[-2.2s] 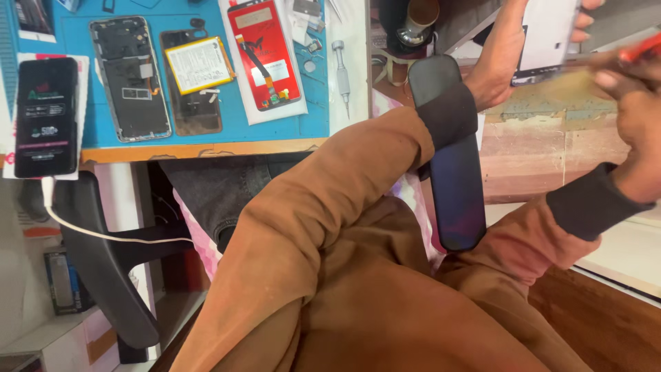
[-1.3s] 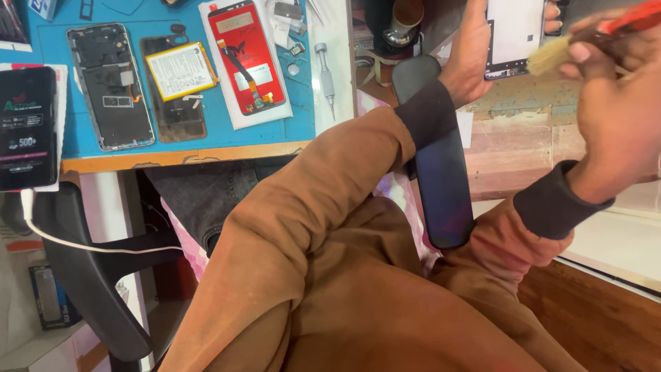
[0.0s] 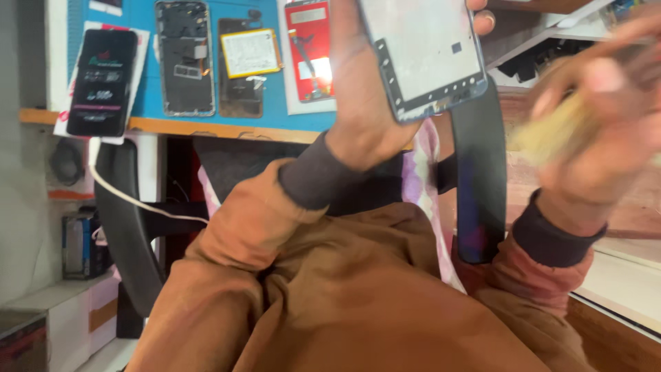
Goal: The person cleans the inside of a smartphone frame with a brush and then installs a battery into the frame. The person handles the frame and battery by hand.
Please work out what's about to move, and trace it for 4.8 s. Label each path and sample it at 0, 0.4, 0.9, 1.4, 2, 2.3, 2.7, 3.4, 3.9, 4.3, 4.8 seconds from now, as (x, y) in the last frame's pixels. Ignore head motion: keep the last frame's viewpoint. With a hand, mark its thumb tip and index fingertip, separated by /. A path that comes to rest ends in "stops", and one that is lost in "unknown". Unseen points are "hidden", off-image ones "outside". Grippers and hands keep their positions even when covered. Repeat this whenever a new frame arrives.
blue smartphone frame with silver plate: (421, 36) (328, 91) (275, 106) (245, 111) (124, 177) (129, 153) (140, 131) (152, 155) (165, 159) (171, 158) (189, 162)
red-handled paint brush: (609, 88) (362, 166) (250, 214) (225, 206) (299, 80) (295, 91) (294, 84) stops
left hand: outside/(447, 3) (247, 77)/(306, 37) (273, 210)/(195, 82) (252, 207)/(178, 87) (170, 179)/(105, 99) (193, 151)/(157, 93) (191, 127)/(160, 79) (222, 169)/(145, 114) (240, 173)/(174, 125) (245, 169)/(199, 115) (264, 181)/(218, 121)
right hand: (554, 85)/(553, 69) (397, 144)/(406, 159) (345, 171)/(360, 176) (329, 170)/(352, 171) (346, 90)/(356, 63) (321, 101)/(336, 92) (352, 39)/(359, 44) (362, 28)/(362, 21) (372, 9)/(372, 20) (368, 10)/(373, 12) (255, 111)/(252, 102)

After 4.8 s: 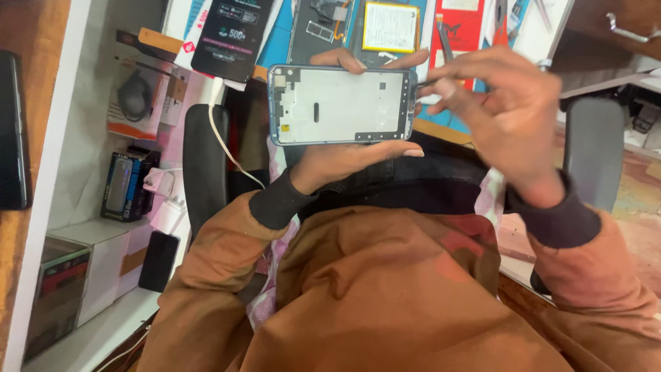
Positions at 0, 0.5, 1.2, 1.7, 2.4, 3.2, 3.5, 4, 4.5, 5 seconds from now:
thin metal scraper blade: (434, 83) (425, 107) (418, 115) (419, 111) (414, 120) (413, 119) (418, 111) (416, 116) (416, 114) (413, 123)
left hand: (416, 150)/(398, 71) (414, 166)/(402, 77) (411, 166)/(411, 87) (416, 164)/(405, 74) (417, 161)/(416, 88) (417, 165)/(414, 84) (415, 168)/(409, 82) (411, 168)/(406, 86) (412, 168)/(409, 87) (413, 165)/(411, 87)
right hand: (459, 73)/(454, 62) (434, 108)/(432, 96) (428, 118)/(428, 109) (435, 112)/(433, 104) (432, 128)/(431, 121) (434, 125)/(435, 116) (434, 113)/(436, 105) (433, 116)/(433, 109) (433, 117)/(434, 108) (426, 123)/(432, 116)

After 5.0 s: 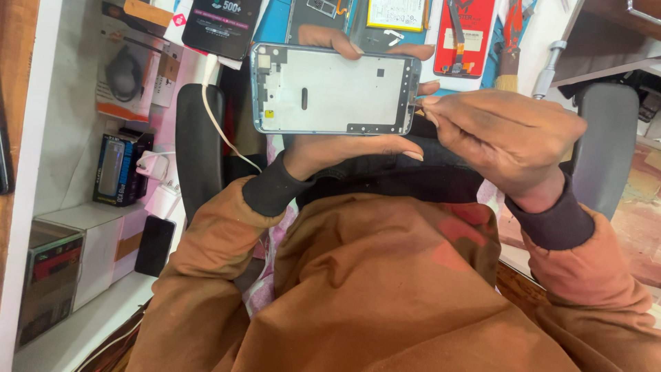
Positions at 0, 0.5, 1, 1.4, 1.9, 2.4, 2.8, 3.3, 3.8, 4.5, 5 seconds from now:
blue smartphone frame with silver plate: (336, 90) (334, 89) (340, 99) (341, 102) (340, 105) (338, 104) (339, 97) (339, 90) (336, 91) (367, 33) (381, 75)
thin metal scraper blade: (419, 104) (425, 100) (418, 102) (420, 100) (421, 103) (424, 96) (425, 89) (424, 82) (429, 87) (462, 12) (547, 22)
left hand: (417, 151)/(418, 66) (416, 154)/(418, 63) (416, 153)/(412, 67) (414, 158)/(412, 66) (407, 158)/(378, 81) (407, 161)/(389, 75) (419, 156)/(404, 65) (420, 150)/(423, 68) (420, 146)/(402, 50) (408, 47)/(409, 9) (392, 88)/(424, 10)
right hand: (434, 105)/(441, 96) (441, 103)/(446, 93) (437, 117)/(430, 99) (441, 113)/(433, 99) (435, 121)/(430, 107) (439, 114)/(428, 100) (445, 100)/(446, 91) (442, 92)/(442, 77) (445, 94)/(448, 81) (480, 7)/outside outside

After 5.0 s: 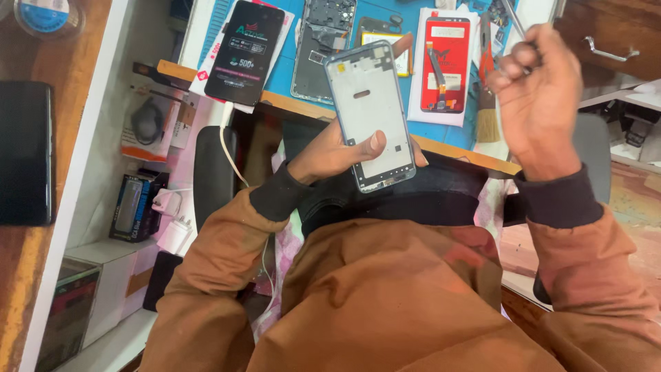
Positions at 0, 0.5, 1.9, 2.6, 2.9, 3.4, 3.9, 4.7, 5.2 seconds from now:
blue smartphone frame with silver plate: (372, 116) (373, 110) (409, 116) (412, 120) stops
thin metal scraper blade: (508, 68) (445, 113) (394, 129) (406, 135) (408, 135) (406, 138) (403, 144) (411, 139) (406, 149)
left hand: (380, 127)/(405, 65) (361, 108)/(397, 73) (419, 168)/(406, 112) (420, 172)/(406, 121) (421, 180)/(406, 121) (418, 178)/(407, 124) (417, 181)/(410, 121) (420, 183)/(405, 118) (424, 181)/(409, 115)
right hand: (547, 25)/(533, 36) (449, 78)/(434, 86) (390, 136)/(392, 116) (392, 135)/(398, 119) (395, 135)/(400, 120) (390, 138)/(397, 125) (391, 142)/(396, 129) (396, 138)/(402, 129) (391, 143)/(399, 129)

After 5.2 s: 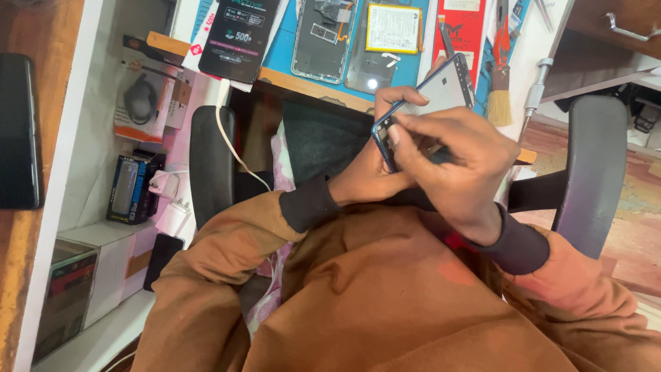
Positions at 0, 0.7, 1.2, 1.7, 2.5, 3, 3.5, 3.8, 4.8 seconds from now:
thin metal scraper blade: (413, 137) (419, 121) (421, 135) (422, 151) (464, 89) (456, 104) (446, 114) (451, 99) (418, 143)
left hand: (430, 171)/(416, 100) (424, 173)/(413, 99) (426, 160)/(426, 124) (431, 158)/(421, 87) (412, 177)/(408, 54) (409, 179)/(418, 75) (412, 180)/(418, 71) (407, 177)/(419, 71) (420, 168)/(414, 76)
right hand: (397, 130)/(406, 115) (406, 121)/(411, 106) (388, 142)/(393, 128) (391, 134)/(397, 120) (446, 86)/(454, 79) (437, 94)/(446, 85) (423, 101)/(432, 91) (430, 95)/(440, 84) (396, 130)/(404, 117)

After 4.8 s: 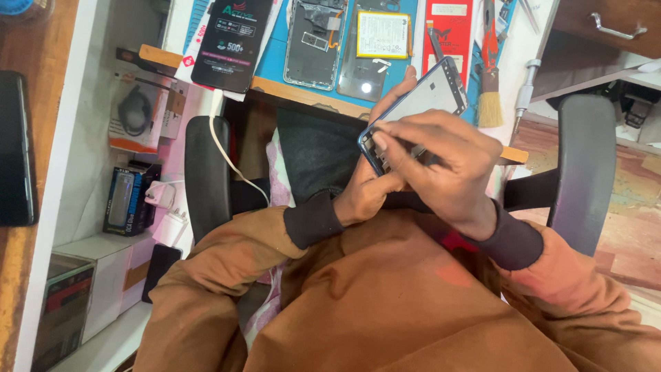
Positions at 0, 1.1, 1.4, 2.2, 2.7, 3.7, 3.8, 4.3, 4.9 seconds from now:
thin metal scraper blade: (407, 148) (403, 156) (382, 152) (471, 71) (431, 133) (464, 87) (479, 72) (414, 137) (402, 149)
left hand: (411, 173)/(402, 82) (418, 164)/(412, 87) (414, 180)/(423, 91) (409, 188)/(411, 77) (402, 182)/(408, 83) (401, 190)/(412, 80) (404, 192)/(413, 82) (405, 182)/(400, 84) (414, 173)/(414, 96)
right hand: (385, 136)/(392, 123) (377, 151)/(379, 134) (381, 150)/(382, 136) (460, 64)/(467, 58) (408, 112)/(415, 102) (454, 78)/(458, 72) (466, 69)/(471, 62) (398, 125)/(404, 112) (390, 134)/(395, 122)

